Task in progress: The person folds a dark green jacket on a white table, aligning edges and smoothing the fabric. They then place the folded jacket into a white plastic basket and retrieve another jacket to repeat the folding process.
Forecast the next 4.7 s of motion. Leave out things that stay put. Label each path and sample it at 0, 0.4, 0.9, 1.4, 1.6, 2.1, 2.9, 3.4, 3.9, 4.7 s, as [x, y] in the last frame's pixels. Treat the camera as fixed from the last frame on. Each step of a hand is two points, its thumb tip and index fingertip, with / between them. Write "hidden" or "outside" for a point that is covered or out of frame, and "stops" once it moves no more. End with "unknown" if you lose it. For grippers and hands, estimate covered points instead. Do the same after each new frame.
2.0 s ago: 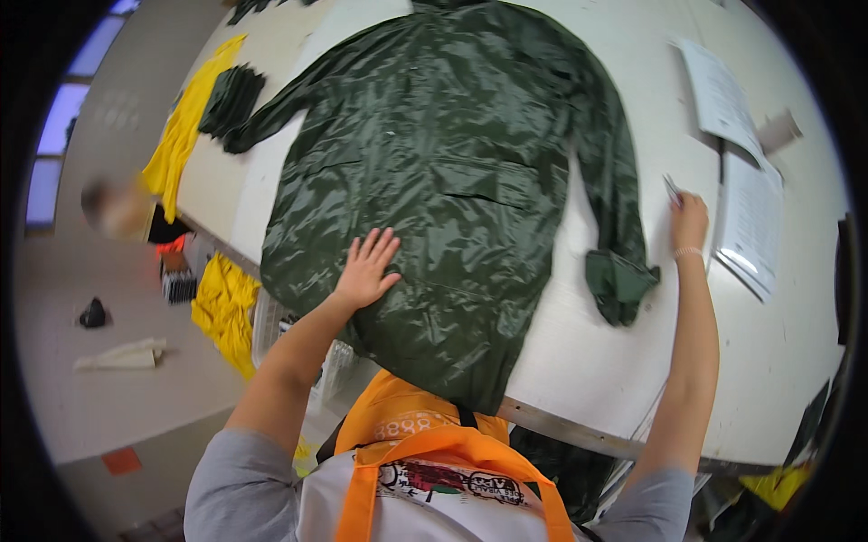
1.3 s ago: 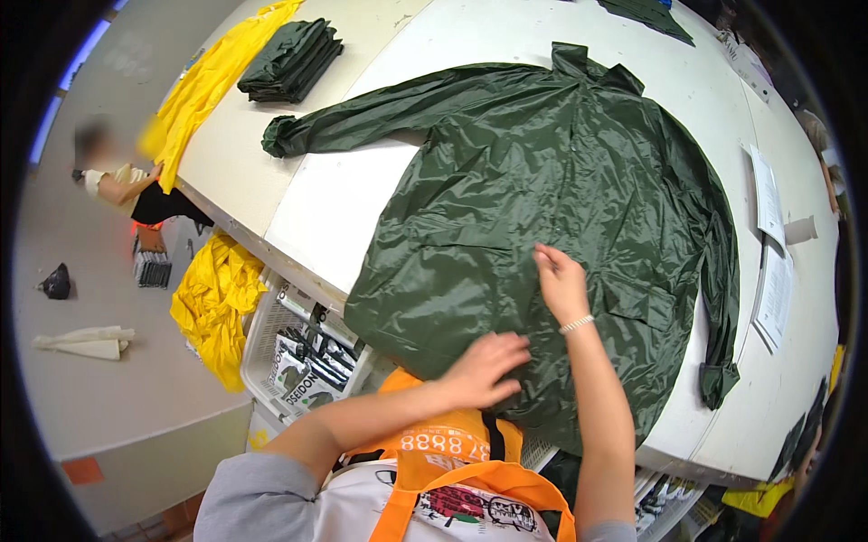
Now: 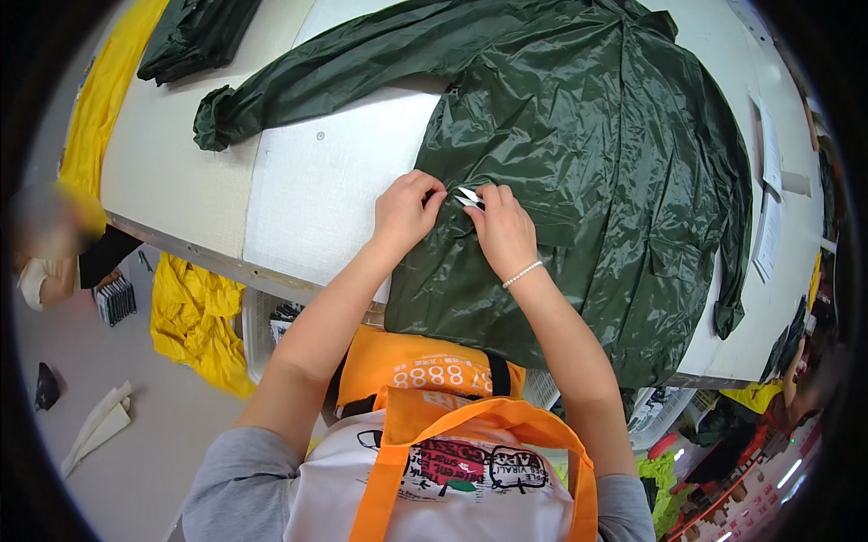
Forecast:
dark green rain jacket: [583, 169] [583, 169] [583, 169] [583, 169] [583, 169] [588, 175] [598, 204] stops
small thread snips: [471, 198] [460, 195] [537, 212] [537, 177] [537, 201] [531, 241] [512, 296] [514, 327] [500, 304] [496, 309]
left hand: [441, 195]/[438, 192] [441, 195]/[439, 193] [397, 290]/[386, 282] [465, 312]/[470, 268] [466, 314]/[470, 269] [212, 149]/[189, 159] [418, 321]/[424, 293] [442, 311]/[440, 293] [459, 304]/[457, 285] [462, 298]/[461, 281]
right hand: [471, 209]/[485, 198] [463, 205]/[472, 200] [525, 210]/[537, 207] [522, 189]/[533, 186] [521, 212]/[529, 210] [520, 247]/[534, 247] [479, 296]/[483, 288] [475, 321]/[477, 297] [480, 300]/[481, 291] [488, 316]/[505, 303]

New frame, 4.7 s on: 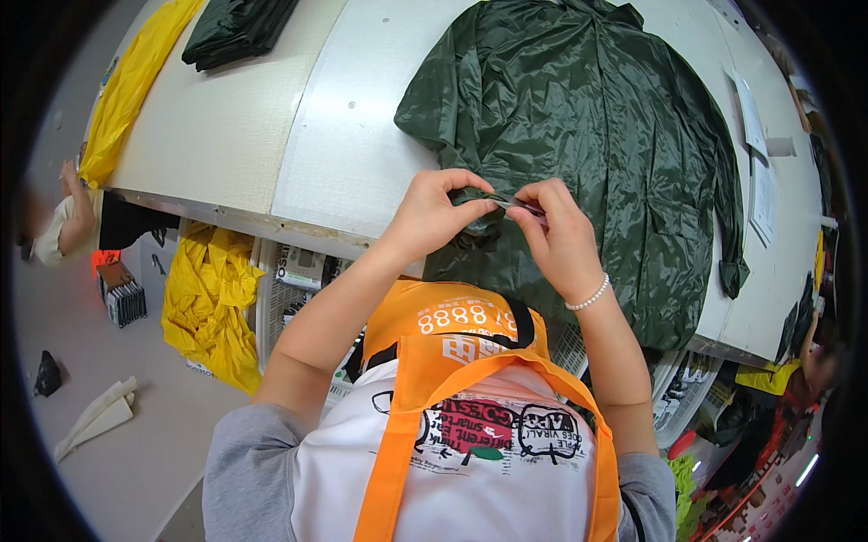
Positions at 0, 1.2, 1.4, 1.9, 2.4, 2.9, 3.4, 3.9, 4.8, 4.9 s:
small thread snips: [518, 206] [518, 201] [515, 202] hidden hidden hidden hidden [506, 252] [476, 248] [475, 249]
left hand: [488, 207]/[485, 195] [481, 202]/[487, 185] [480, 202]/[486, 185] [458, 168]/[467, 138] [384, 129]/[371, 134] [385, 170]/[366, 191] [417, 204]/[410, 194] [421, 224]/[413, 224] [419, 229]/[397, 226] [409, 223]/[381, 217]
right hand: [512, 212]/[525, 201] [510, 208]/[520, 199] [506, 207]/[517, 198] [498, 204]/[506, 185] [448, 236]/[466, 218] [533, 216]/[556, 209] [543, 241]/[556, 247] [479, 253]/[495, 234] [452, 244]/[464, 227] [465, 242]/[469, 230]

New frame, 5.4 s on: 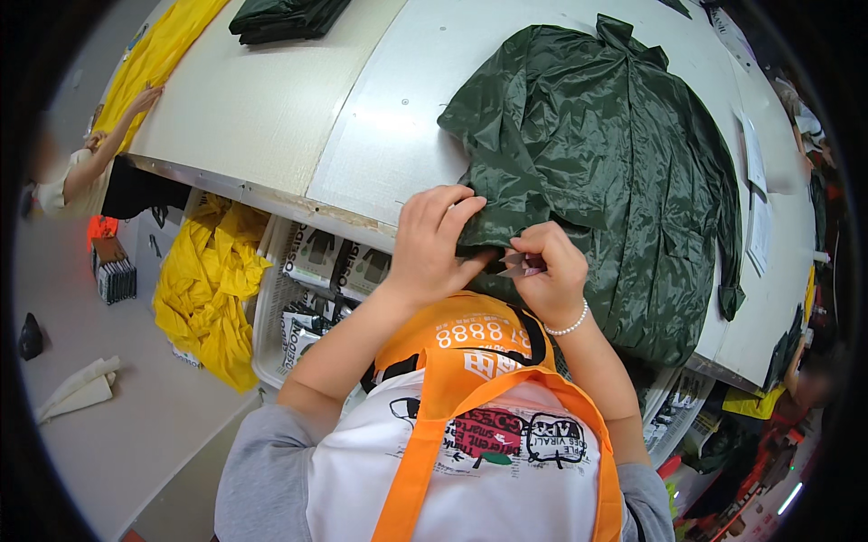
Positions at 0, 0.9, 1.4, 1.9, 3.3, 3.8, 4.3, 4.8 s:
dark green rain jacket: [617, 183] [621, 201] [621, 201] [621, 201] [621, 196] [618, 198] [620, 198] [649, 205]
small thread snips: [522, 263] [650, 267] [676, 268] [682, 269] hidden [687, 263] stops
left hand: [471, 246]/[471, 200] [604, 289]/[607, 246] [601, 281]/[606, 248] [676, 270]/[679, 257] [685, 253]/[684, 251] [686, 244]/[688, 241] [690, 241]/[692, 239] [505, 375]/[491, 383]
right hand: [518, 254]/[519, 246] [645, 324]/[657, 301] [677, 276]/[680, 261] [684, 274]/[687, 270] [658, 249]/[665, 230] [685, 267]/[688, 265] [683, 265]/[688, 261] [682, 262]/[688, 249]

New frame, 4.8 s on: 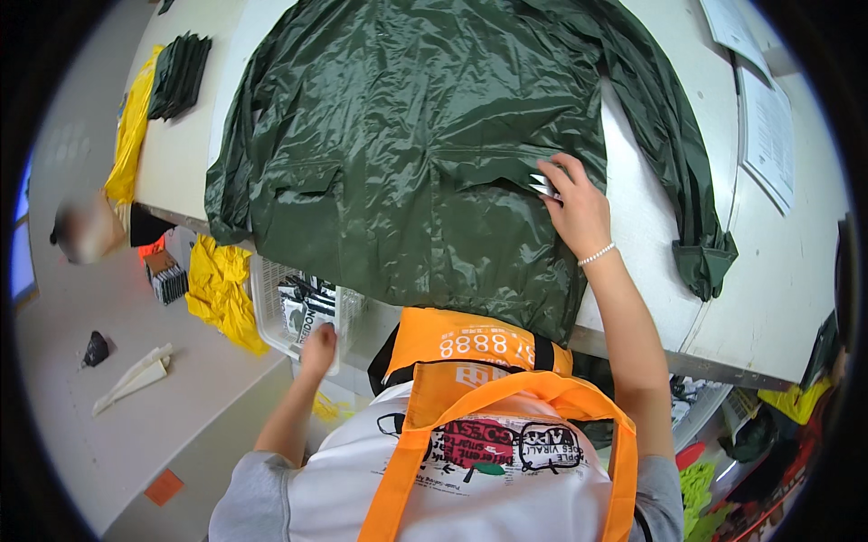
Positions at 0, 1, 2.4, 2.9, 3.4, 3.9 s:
dark green rain jacket: [420, 129] [448, 155] [402, 215] [402, 215] [404, 192] [398, 179]
small thread snips: [545, 186] [725, 306] [621, 307] [616, 294] [579, 283] [586, 281]
left hand: [335, 339]/[331, 346] [537, 263]/[541, 244] [562, 284]/[570, 274] [570, 271]/[575, 262] [546, 245]/[550, 241] [489, 229]/[494, 228]
right hand: [548, 190]/[552, 166] [706, 276]/[714, 277] [587, 288]/[601, 274] [594, 275]/[608, 270] [563, 284]/[575, 273] [549, 287]/[571, 267]

